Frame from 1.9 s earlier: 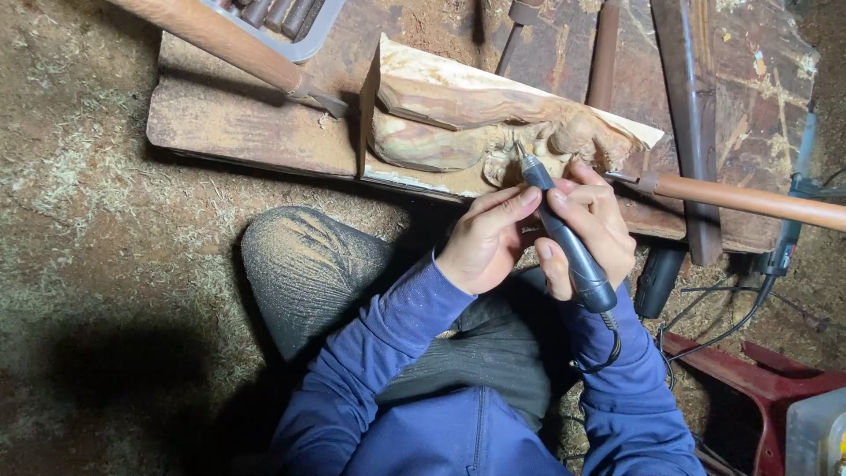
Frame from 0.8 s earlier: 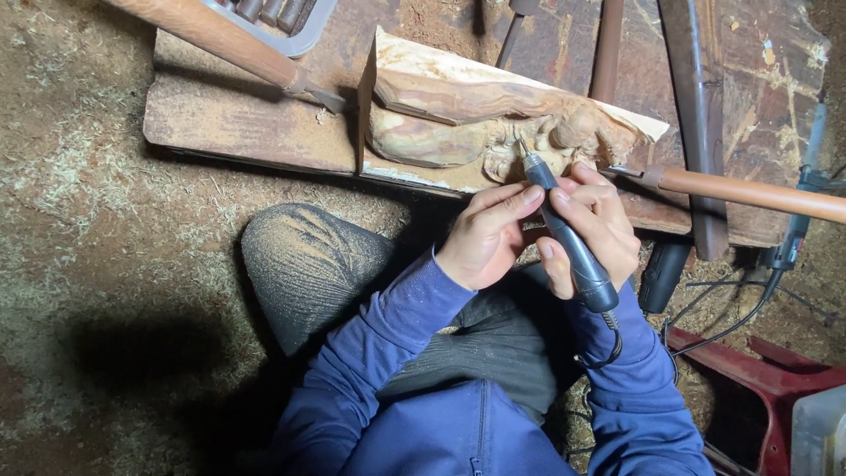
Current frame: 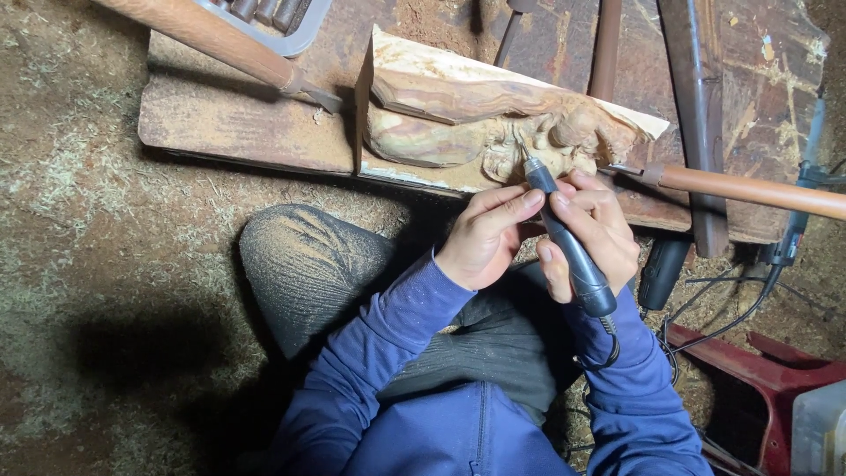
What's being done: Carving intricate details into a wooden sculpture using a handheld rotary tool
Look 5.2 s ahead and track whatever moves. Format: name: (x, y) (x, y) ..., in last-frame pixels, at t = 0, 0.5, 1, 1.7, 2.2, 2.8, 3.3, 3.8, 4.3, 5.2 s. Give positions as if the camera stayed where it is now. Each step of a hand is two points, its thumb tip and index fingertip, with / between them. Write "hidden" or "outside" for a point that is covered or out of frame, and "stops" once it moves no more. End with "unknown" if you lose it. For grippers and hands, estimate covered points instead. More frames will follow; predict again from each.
dark handheld rotary tool: (570, 241) (552, 250) (548, 246) (549, 248) (548, 248) (551, 254) (547, 244) stops
left hand: (534, 199)/(547, 197) (536, 193)/(563, 195) (533, 187)/(560, 186) (536, 190)/(561, 186) (534, 190)/(560, 188) (534, 198)/(559, 191) (531, 188)/(556, 187) (535, 185)/(554, 189) (531, 184)/(548, 192) (541, 185)/(555, 195)
right hand: (536, 244)/(551, 196) (522, 265)/(544, 218) (518, 257)/(538, 211) (519, 259)/(540, 214) (517, 260)/(538, 213) (521, 266)/(541, 218) (516, 255)/(541, 208) (514, 253)/(539, 208) (513, 251)/(537, 204) (520, 252)/(543, 208)

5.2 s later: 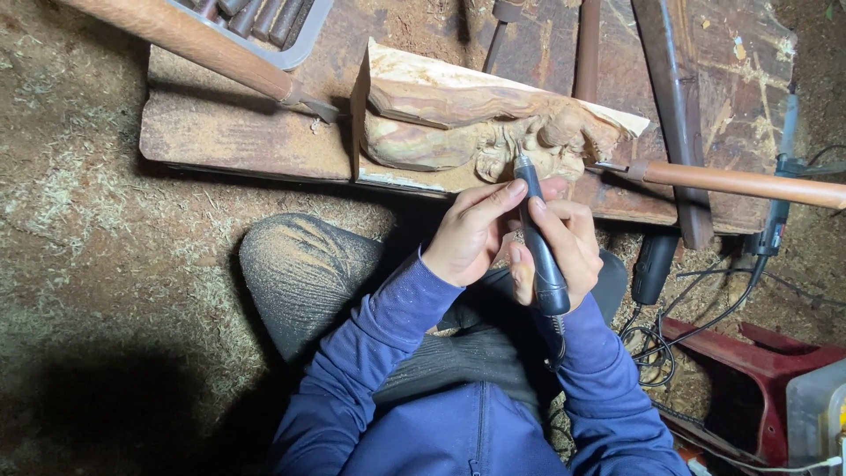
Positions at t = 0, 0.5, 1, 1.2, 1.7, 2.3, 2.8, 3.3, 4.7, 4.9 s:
dark handheld rotary tool: (538, 235) (552, 267) (549, 236) (548, 236) (549, 240) (550, 241) (551, 245) (548, 245) (541, 241) (541, 240)
left hand: (527, 180)/(542, 189) (539, 205)/(561, 210) (519, 182)/(536, 192) (522, 179)/(539, 187) (525, 181)/(539, 189) (523, 184)/(536, 193) (526, 187)/(535, 204) (524, 183)/(533, 197) (505, 191)/(524, 197) (506, 189)/(525, 197)
right hand: (511, 245)/(531, 202) (514, 262)/(550, 223) (515, 213)/(533, 172) (515, 210)/(534, 171) (518, 210)/(534, 175) (518, 214)/(536, 181) (520, 218)/(537, 184) (516, 220)/(532, 183) (506, 218)/(523, 181) (504, 216)/(522, 180)

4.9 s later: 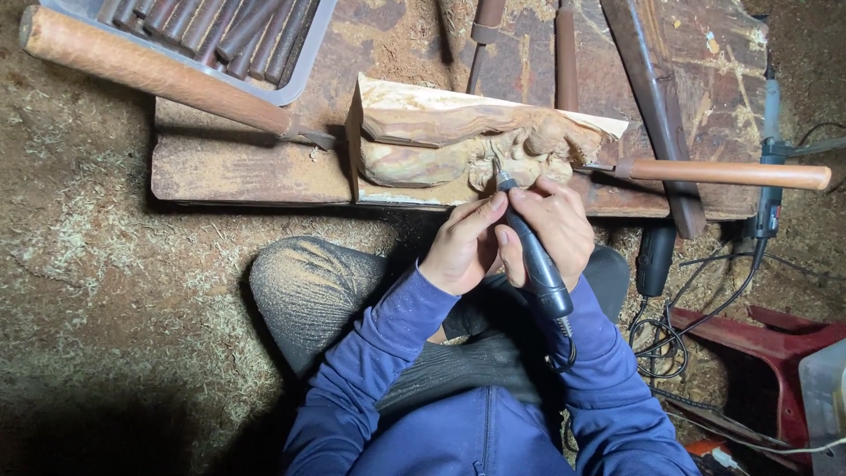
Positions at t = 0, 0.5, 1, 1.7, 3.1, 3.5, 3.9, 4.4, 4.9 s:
dark handheld rotary tool: (533, 249) (542, 256) (534, 249) (536, 251) (541, 256) (540, 256) (543, 258) (545, 261) (554, 262)
left hand: (495, 201)/(515, 208) (505, 202)/(526, 209) (499, 191)/(522, 198) (500, 198)/(521, 203) (503, 209)/(519, 213) stops

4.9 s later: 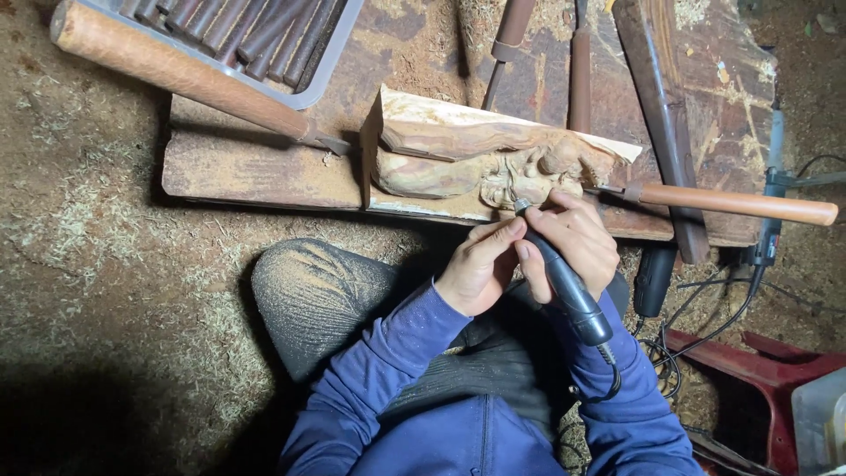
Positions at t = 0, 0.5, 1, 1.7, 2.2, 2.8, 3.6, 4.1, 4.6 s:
dark handheld rotary tool: (562, 275) (560, 275) (563, 278) (555, 293) (544, 273) (545, 277) stops
left hand: (514, 223)/(531, 229) (512, 224)/(531, 228) (516, 226)/(535, 227) (529, 240)/(542, 244) (509, 224)/(525, 226) (509, 229)/(523, 230) (511, 234)/(521, 242) (514, 236)/(525, 243) (509, 232)/(519, 246)
right hand: (515, 243)/(524, 211) (511, 240)/(520, 211) (515, 245)/(521, 218) (520, 291)/(536, 242) (508, 262)/(519, 222) stops

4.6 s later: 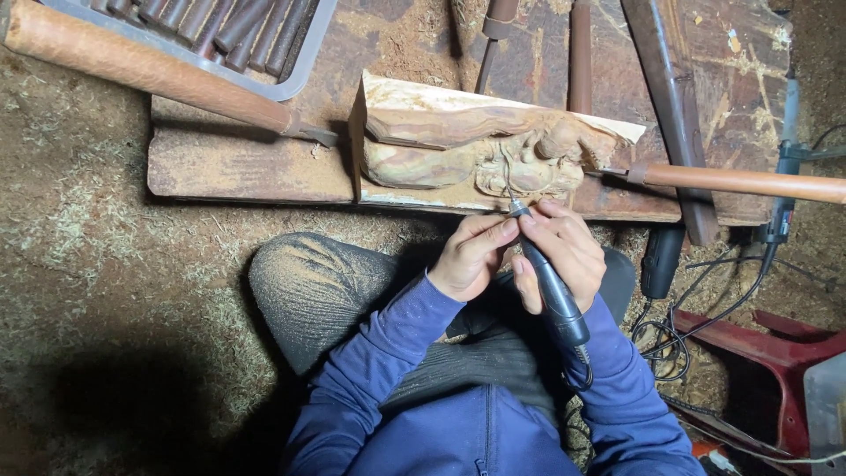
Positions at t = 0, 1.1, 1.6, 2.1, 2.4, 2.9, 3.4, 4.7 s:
dark handheld rotary tool: (547, 272) (546, 273) (549, 274) (565, 299) (554, 275) (538, 256) stops
left hand: (511, 223)/(520, 237) (512, 222)/(517, 241) (513, 224)/(518, 245) (540, 237)/(539, 258) (516, 219)/(533, 232) (507, 200)/(527, 209) stops
right hand: (513, 260)/(518, 219) (511, 258)/(517, 220) (512, 257)/(518, 219) (527, 289)/(537, 241) (512, 266)/(525, 217) (499, 242)/(514, 196) (500, 241)/(515, 195) (498, 243)/(508, 200)

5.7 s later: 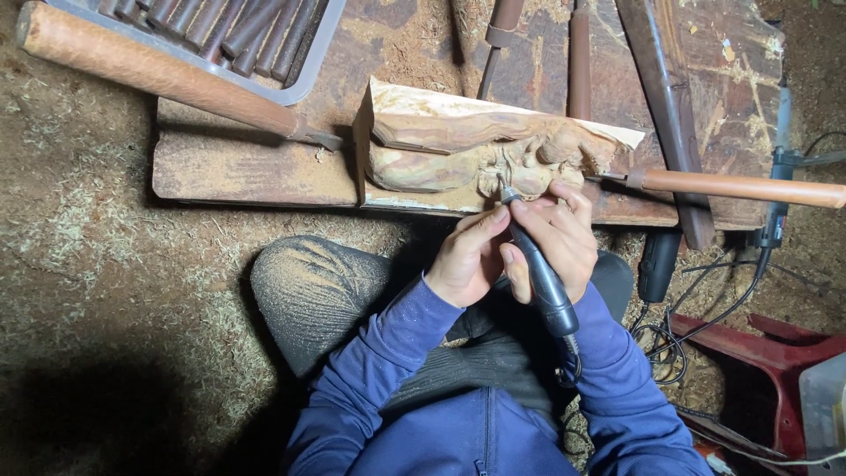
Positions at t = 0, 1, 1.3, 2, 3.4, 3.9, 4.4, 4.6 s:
dark handheld rotary tool: (538, 262) (539, 254) (538, 255) (530, 256) (531, 264) (539, 267) (560, 264) (557, 257)
left hand: (509, 207)/(527, 218) (505, 207)/(525, 209) (504, 210)/(523, 213) (495, 202)/(519, 209) (497, 206)/(521, 213) (509, 211)/(531, 222) (526, 210)/(543, 218) (524, 204)/(541, 212)
right hand: (499, 251)/(510, 204) (507, 257)/(517, 212) (508, 258)/(516, 211) (500, 259)/(505, 213) (501, 263)/(505, 214) (511, 266)/(515, 219) (527, 250)/(543, 211) (523, 242)/(540, 203)

